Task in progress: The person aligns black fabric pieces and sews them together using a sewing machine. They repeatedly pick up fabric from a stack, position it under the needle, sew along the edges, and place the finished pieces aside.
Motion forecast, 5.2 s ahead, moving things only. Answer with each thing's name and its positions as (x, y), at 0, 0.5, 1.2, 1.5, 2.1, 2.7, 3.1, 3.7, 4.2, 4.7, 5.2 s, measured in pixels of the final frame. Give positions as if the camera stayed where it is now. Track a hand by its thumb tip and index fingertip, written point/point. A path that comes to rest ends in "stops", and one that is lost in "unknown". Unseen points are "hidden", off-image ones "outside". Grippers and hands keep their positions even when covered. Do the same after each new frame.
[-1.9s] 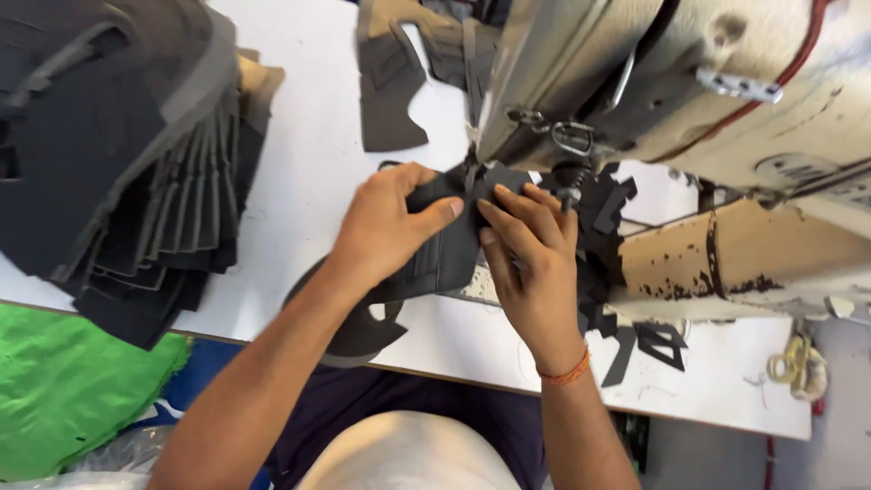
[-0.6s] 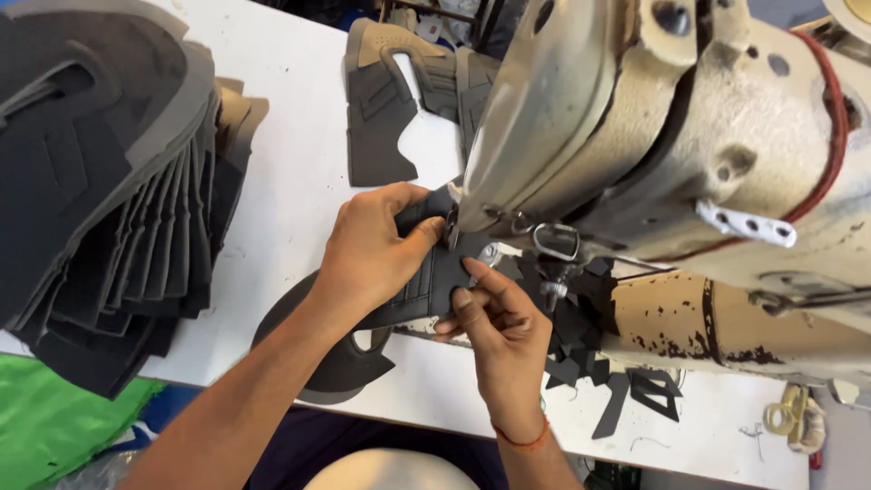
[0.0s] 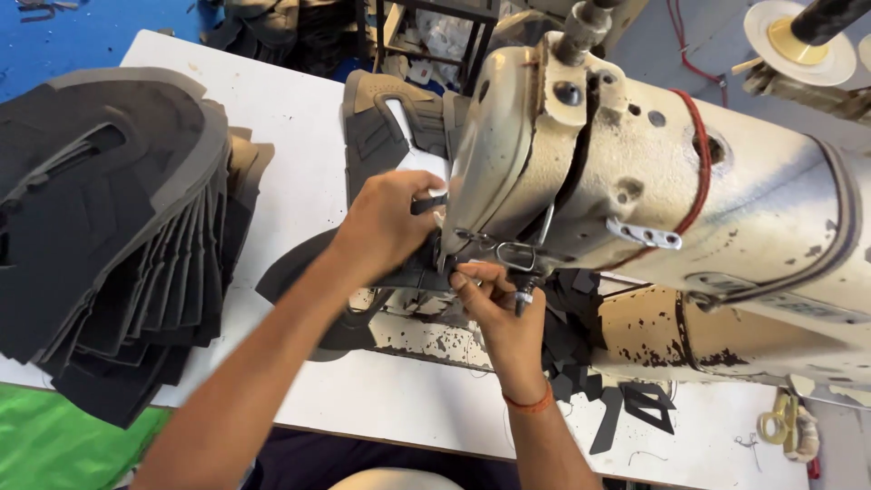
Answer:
black fabric shoe upper: (388, 272) (357, 233) (382, 190) (380, 180) (406, 221) stops
black fabric shoe upper: (95, 184) (95, 184) (95, 184) (95, 184) (95, 184) (95, 184) (85, 209) (441, 370) (373, 381) (450, 389) (474, 419)
left hand: (442, 214)/(438, 181) (425, 253)/(430, 258) (430, 225)/(427, 224) (436, 221)/(426, 232) (412, 237)/(408, 235) (383, 254)/(380, 242) (179, 203)/(143, 172) (393, 485)/(395, 456) (360, 458)/(362, 434) (438, 429)/(435, 403) (445, 442)/(455, 408)
right hand: (457, 279)/(458, 272) (455, 325)/(459, 306) (474, 306)/(459, 266) (766, 355)/(801, 366) (509, 338)/(528, 298) (485, 387)/(486, 379) (471, 414)/(473, 408) (448, 437)/(440, 409) (532, 338)/(540, 318) (512, 461)/(514, 462) outside/(499, 445)

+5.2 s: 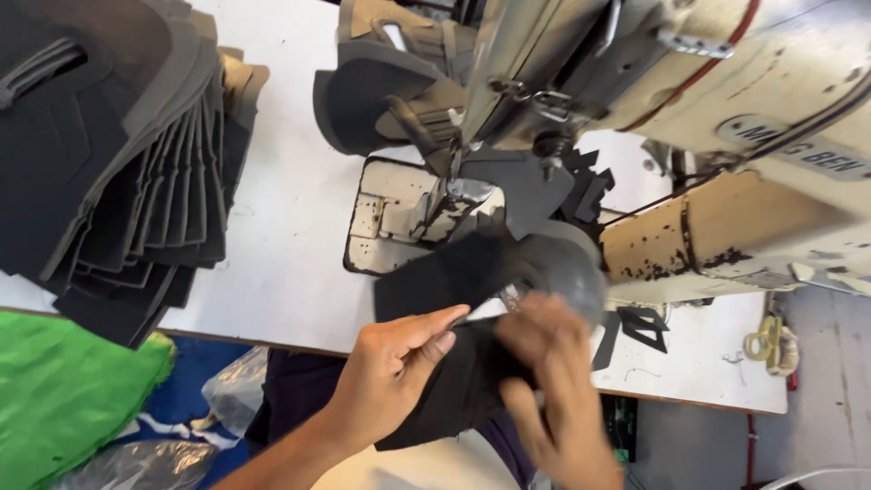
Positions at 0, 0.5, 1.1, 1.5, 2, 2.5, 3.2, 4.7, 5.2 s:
black fabric shoe upper: (476, 327) (479, 334) (476, 344) (482, 347) (492, 368) (521, 348) (500, 357) (430, 189) (451, 192)
small black fabric tab: (506, 327) (463, 342) (478, 350) (477, 350) (483, 360) (492, 353) (496, 361) (446, 165) hidden
left hand: (450, 338)/(459, 308) (459, 357)/(454, 317) (457, 375)/(458, 363) (457, 376)/(459, 369) (469, 382)/(474, 383) (487, 381)/(481, 371) (487, 387)/(491, 371) (445, 178)/(444, 180) (450, 188)/(444, 179)
right hand: (499, 370)/(507, 326) (481, 368)/(495, 351) (498, 374)/(501, 355) (487, 380)/(495, 363) (519, 393)/(513, 332) (517, 389)/(522, 348) (514, 392)/(523, 374) (478, 214)/(471, 178) (607, 332)/(610, 313)

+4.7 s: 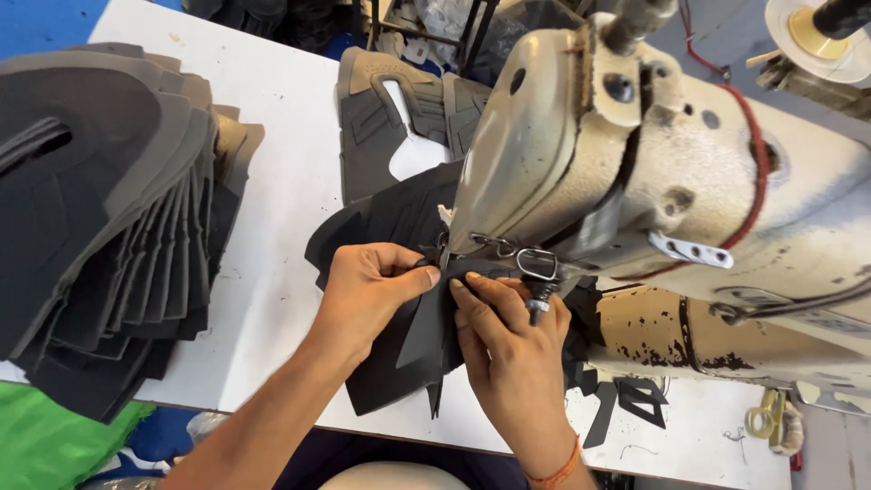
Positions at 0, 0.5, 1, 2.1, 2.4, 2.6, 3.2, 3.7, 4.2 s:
black fabric shoe upper: (415, 286) (438, 288) (461, 275) (413, 305) (427, 311) (440, 295) (438, 303) (441, 292) (434, 289)
left hand: (432, 271)/(431, 271) (436, 286)/(430, 270) (464, 276)/(453, 253) (434, 285)/(427, 276) (434, 285)/(424, 269) (437, 279)/(432, 265) (442, 280)/(435, 278) (432, 286)/(428, 280) (428, 301)/(420, 288)
right hand: (464, 320)/(457, 284) (598, 441)/(601, 422) (552, 327)/(550, 318) (487, 247)/(488, 168) (452, 250)/(421, 225) (495, 210)/(488, 190) (450, 344)/(473, 303) (435, 341)/(460, 310) (435, 333)/(458, 295)

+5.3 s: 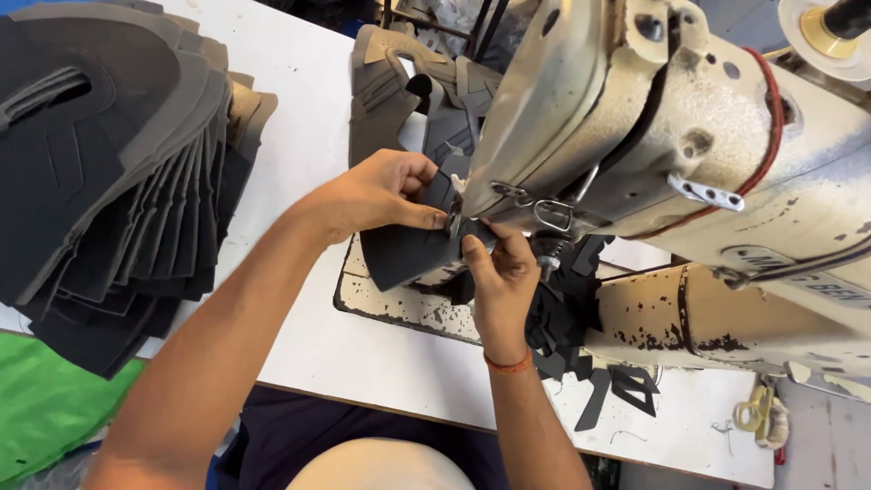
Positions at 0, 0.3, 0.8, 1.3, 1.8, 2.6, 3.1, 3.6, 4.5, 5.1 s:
black fabric shoe upper: (429, 218) (444, 229) (436, 227) (434, 208) (434, 183) (423, 297) (435, 272) (433, 275) (431, 254) (426, 239)
left hand: (444, 224)/(448, 200) (448, 242)/(431, 224) (433, 235)/(419, 216) (429, 213)/(411, 202) (437, 200)/(416, 189) (447, 239)/(435, 241) (451, 237)/(434, 225) (445, 232)/(441, 231) (438, 213)/(428, 199) (452, 195)/(438, 167)
right hand: (469, 240)/(478, 223) (475, 284)/(485, 255) (440, 297)/(473, 252) (440, 296)/(470, 251) (453, 277)/(476, 235) (475, 255)/(481, 227) (466, 271)/(472, 242) (469, 265)/(472, 240) (470, 260)/(468, 237) (477, 252)/(475, 231)

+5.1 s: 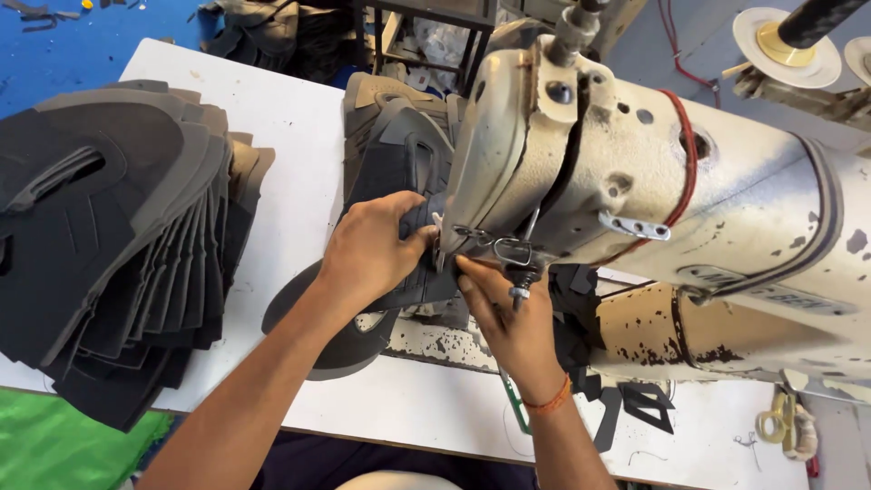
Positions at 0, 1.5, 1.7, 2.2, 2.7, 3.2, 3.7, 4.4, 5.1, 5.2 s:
black fabric shoe upper: (401, 279) (375, 205) (380, 199) (375, 191) (386, 223) (378, 222) stops
black fabric shoe upper: (88, 197) (88, 197) (88, 197) (88, 197) (88, 197) (88, 197) (67, 124) (362, 371) (419, 394) (425, 379)
left hand: (434, 229)/(420, 203) (431, 226)/(414, 250) (433, 220)/(419, 240) (431, 224)/(417, 245) (356, 248)/(336, 201) (230, 207)/(211, 189) (79, 160)/outside (334, 430)/(335, 401) (388, 438)/(380, 425) (397, 421)/(389, 414)
right hand: (463, 284)/(460, 263) (488, 300)/(460, 268) (501, 311)/(480, 276) (711, 370)/(763, 369) (455, 428)/(456, 419) (435, 415)/(438, 408) (440, 417)/(444, 406) (514, 351)/(512, 335) (548, 316)/(544, 313) (586, 320)/(589, 310)

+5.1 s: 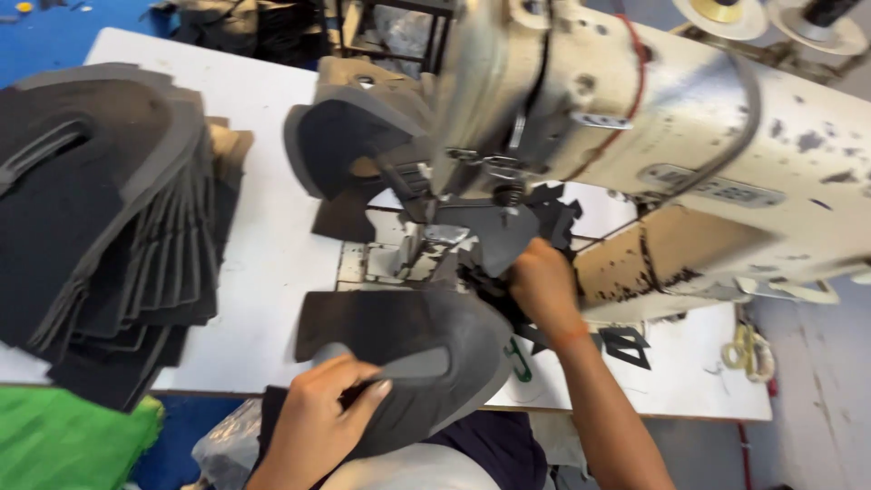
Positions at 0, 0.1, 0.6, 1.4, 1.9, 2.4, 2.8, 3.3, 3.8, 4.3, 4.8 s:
black fabric shoe upper: (408, 361) (413, 344) (462, 328) (477, 367) (470, 372) (469, 376) (473, 373) (468, 375) (469, 387) (478, 379) (484, 380)
small black fabric tab: hidden hidden (416, 443) (451, 375) (462, 379) (462, 372) (465, 371) (469, 378) (466, 375) (468, 374) (473, 379)
left hand: (384, 388)/(375, 377) (392, 368)/(383, 364) (433, 367)/(434, 345) (454, 384)/(446, 366) (443, 408)/(452, 388) (448, 396)/(449, 377) (454, 399)/(452, 381) (456, 410)/(457, 382) (453, 397)/(453, 385) (457, 400)/(457, 382) (476, 403)/(467, 399)
right hand: (524, 277)/(519, 274) (557, 266)/(559, 255) (417, 444)/(415, 425) (470, 394)/(478, 377) (478, 403)/(486, 386) (485, 392)/(488, 378) (492, 394)/(490, 381) (498, 401)/(494, 385) (498, 381)/(497, 351) (492, 402)/(494, 380) (495, 403)/(500, 389)

